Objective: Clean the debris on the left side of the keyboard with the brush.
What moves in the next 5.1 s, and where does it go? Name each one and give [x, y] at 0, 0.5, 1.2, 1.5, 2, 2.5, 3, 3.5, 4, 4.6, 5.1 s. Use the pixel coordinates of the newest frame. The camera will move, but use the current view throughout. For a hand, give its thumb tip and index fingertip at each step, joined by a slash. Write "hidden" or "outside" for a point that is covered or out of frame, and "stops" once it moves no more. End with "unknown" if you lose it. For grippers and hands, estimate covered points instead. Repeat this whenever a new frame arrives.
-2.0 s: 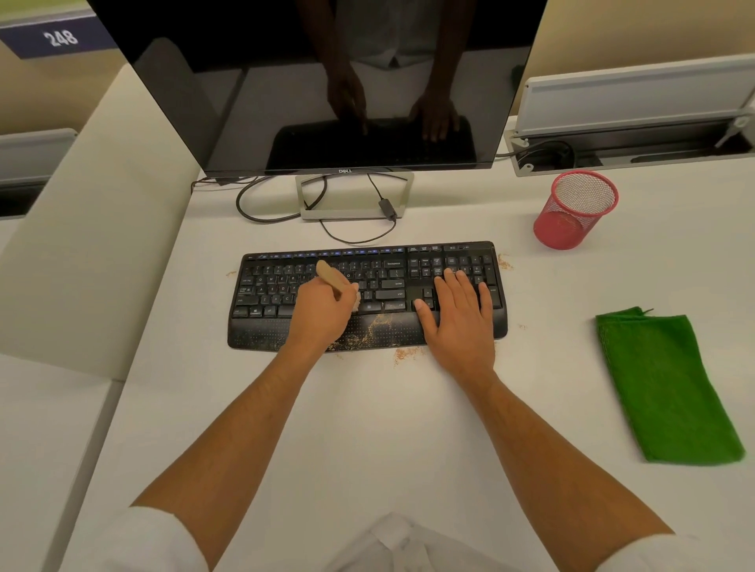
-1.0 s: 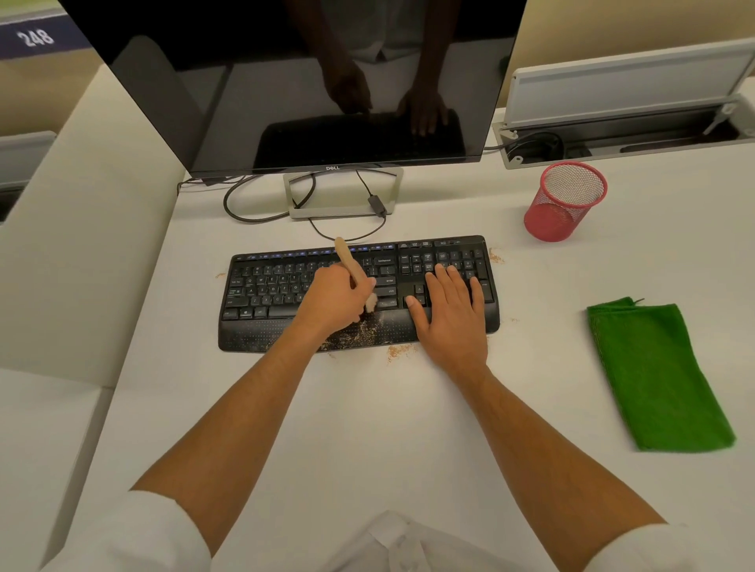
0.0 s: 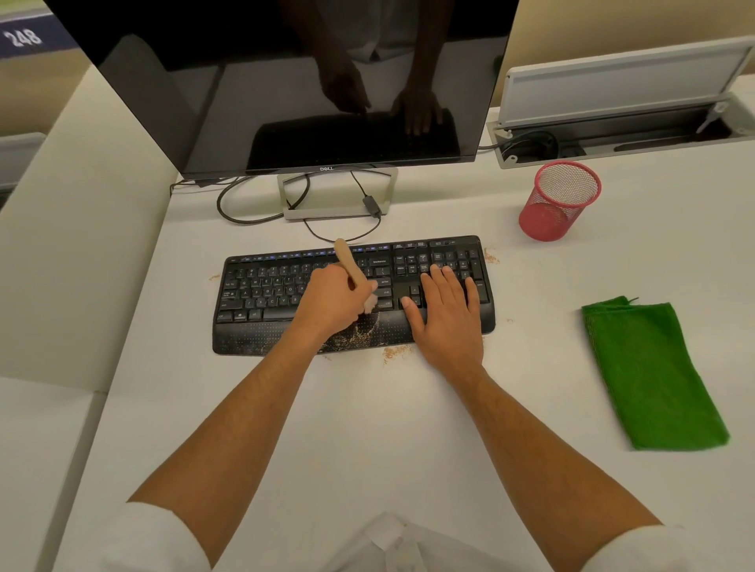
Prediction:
small wooden-handled brush: [356, 275] [378, 287] [393, 284] [392, 308] [290, 331] [358, 343] [227, 356] [306, 343] [211, 343] [203, 356] [180, 328]
left hand: [372, 277]/[366, 289] [392, 303]/[380, 312] [410, 291]/[412, 296] [406, 309]/[404, 335] [310, 328]/[315, 348] [372, 337]/[382, 352] [238, 347]/[249, 361] [318, 337]/[327, 342] [218, 337]/[232, 346] [211, 349]/[223, 356] [190, 321]/[199, 324]
right hand: [412, 297]/[430, 276] [417, 297]/[428, 277] [445, 294]/[450, 275] [452, 297]/[457, 275] [449, 302]/[455, 276] stops

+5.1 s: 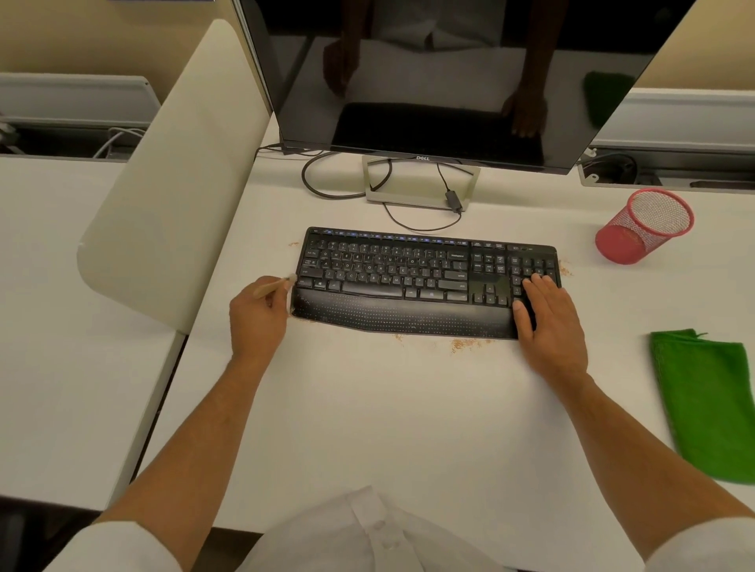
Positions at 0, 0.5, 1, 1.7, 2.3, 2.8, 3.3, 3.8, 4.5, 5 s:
small wooden-handled brush: [274, 287] [277, 313] [288, 341] [296, 311] [338, 313] [383, 319] [363, 327] [314, 313] [366, 323] [275, 293]
left hand: [285, 282]/[289, 285] [281, 310]/[282, 305] [296, 336]/[298, 326] [302, 305]/[308, 306] [338, 312]/[342, 302] [393, 317]/[399, 320] [367, 327]/[373, 315] [323, 310]/[328, 305] [382, 320]/[385, 329] [284, 292]/[292, 313]

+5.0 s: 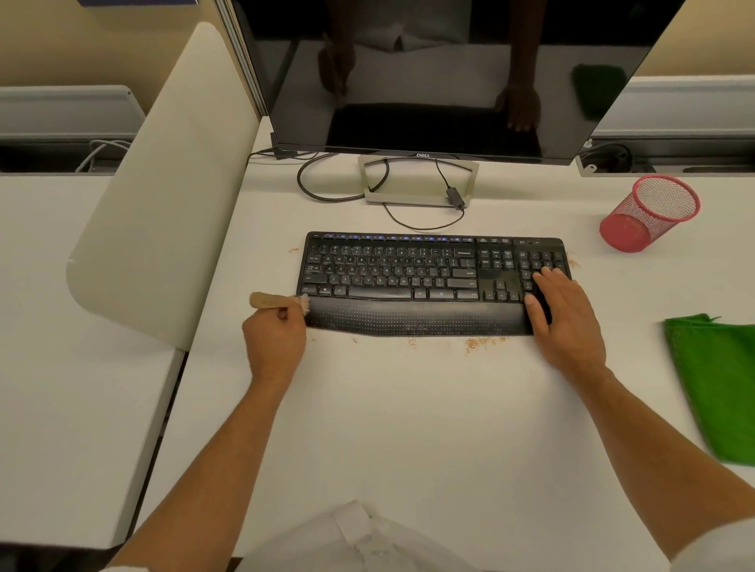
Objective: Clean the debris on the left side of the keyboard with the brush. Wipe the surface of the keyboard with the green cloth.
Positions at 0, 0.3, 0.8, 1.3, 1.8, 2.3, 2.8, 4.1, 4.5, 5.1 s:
small wooden-handled brush: [280, 302] [336, 304] [377, 298] [426, 314] [422, 326] [413, 322] [428, 309] [462, 335] [483, 309] [566, 315]
left hand: [290, 300]/[299, 322] [354, 299]/[357, 316] [388, 296]/[392, 320] [431, 313]/[437, 325] [436, 324]/[434, 340] [427, 321]/[425, 342] [435, 306]/[434, 329] [453, 333]/[477, 322] [425, 310]/[415, 284] [424, 311]/[417, 281]
right hand: [531, 297]/[540, 276] [532, 297]/[541, 275] [532, 297]/[541, 275] [533, 297]/[541, 275] [532, 297]/[541, 275] [533, 297]/[541, 275] [533, 297]/[541, 275] [465, 334]/[467, 323] [482, 306]/[471, 315] [564, 310]/[552, 312]

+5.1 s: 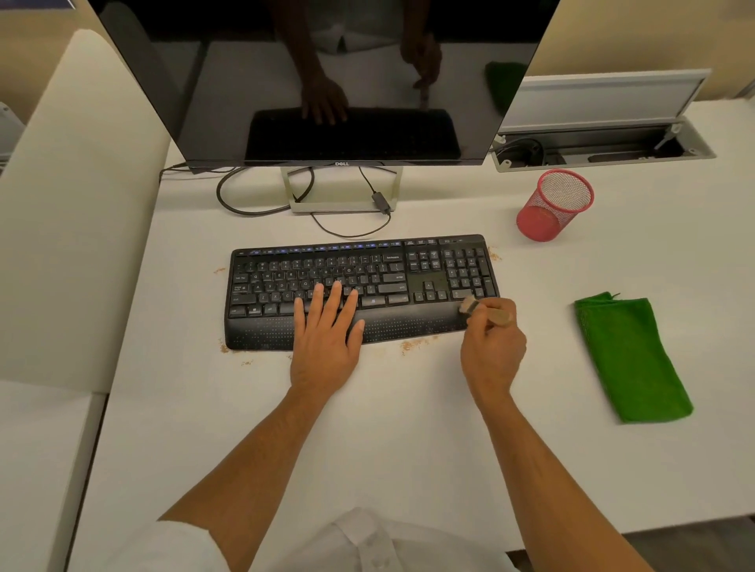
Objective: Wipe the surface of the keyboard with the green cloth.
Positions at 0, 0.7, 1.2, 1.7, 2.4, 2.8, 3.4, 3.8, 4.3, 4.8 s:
small wooden-handled brush: [485, 311] [524, 313] [527, 317] [531, 321] [556, 287] stops
green cloth: [630, 359] [630, 359] [630, 359] [630, 359] [630, 359] [630, 359] [626, 354] [632, 352] [601, 309] [487, 250]
right hand: [482, 307]/[472, 309] [527, 309]/[518, 308] [525, 308]/[514, 311] [528, 313]/[517, 315] [556, 298]/[551, 282] [566, 319]/[544, 284] [596, 344]/[624, 331] [620, 348]/[623, 350] [621, 312]/[618, 304] [484, 244]/[488, 240]

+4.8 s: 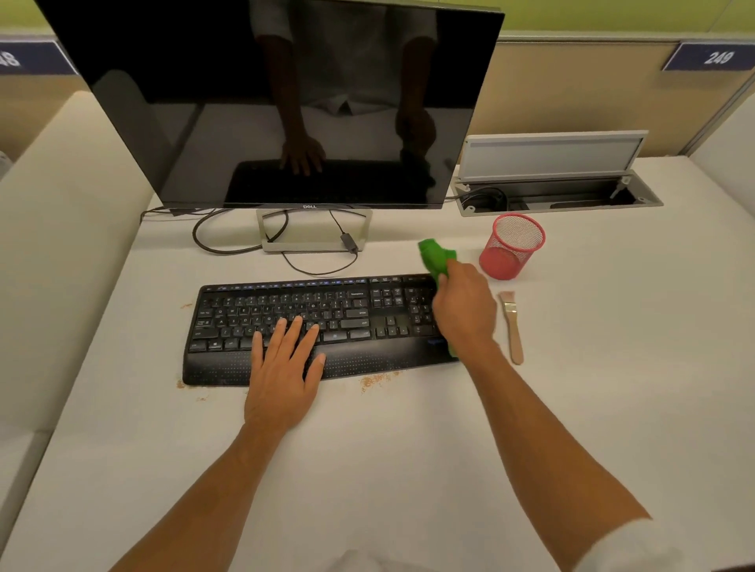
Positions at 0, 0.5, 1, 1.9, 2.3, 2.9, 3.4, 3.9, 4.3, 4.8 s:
green cloth: [447, 287] [428, 309] [365, 316] [353, 309] [435, 300] [324, 303] [407, 299] [366, 325] [410, 319] [323, 332]
left hand: [317, 354]/[310, 325] [317, 354]/[310, 325] [317, 356]/[309, 327] [318, 355]/[309, 326] [318, 355]/[311, 325] [317, 354]/[309, 331] [318, 355]/[310, 325] [317, 356]/[310, 331] [318, 355]/[311, 325] [291, 337]/[292, 318]
right hand: [439, 279]/[444, 276] [399, 304]/[406, 275] [343, 321]/[344, 286] [340, 315]/[330, 285] [430, 306]/[421, 282] [312, 315]/[296, 292] [391, 308]/[391, 278] [357, 336]/[347, 303] [395, 328]/[399, 292] [308, 334]/[306, 307]

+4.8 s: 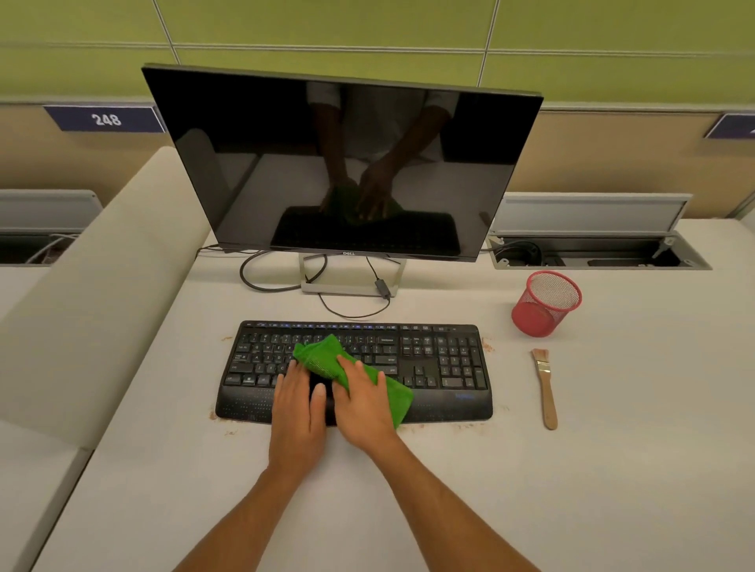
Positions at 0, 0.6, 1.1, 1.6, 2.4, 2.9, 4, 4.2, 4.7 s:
green cloth: [353, 377] [369, 379] [367, 381] [297, 366] [278, 364] [275, 379] [344, 417] [345, 418] [381, 437]
left hand: [322, 380]/[324, 360] [382, 367]/[361, 326] [404, 374]/[400, 351] [324, 342]/[306, 323] [304, 339]/[287, 317] [308, 357]/[293, 332] [377, 402]/[373, 378] [372, 393]/[371, 375] [400, 403]/[413, 403]
right hand: [338, 378]/[338, 350] [394, 338]/[362, 355] [423, 357]/[426, 342] [418, 361]/[423, 340] [417, 362]/[422, 341] [416, 362]/[422, 344] [413, 361]/[419, 343] [407, 371]/[411, 353] [403, 397]/[381, 390]

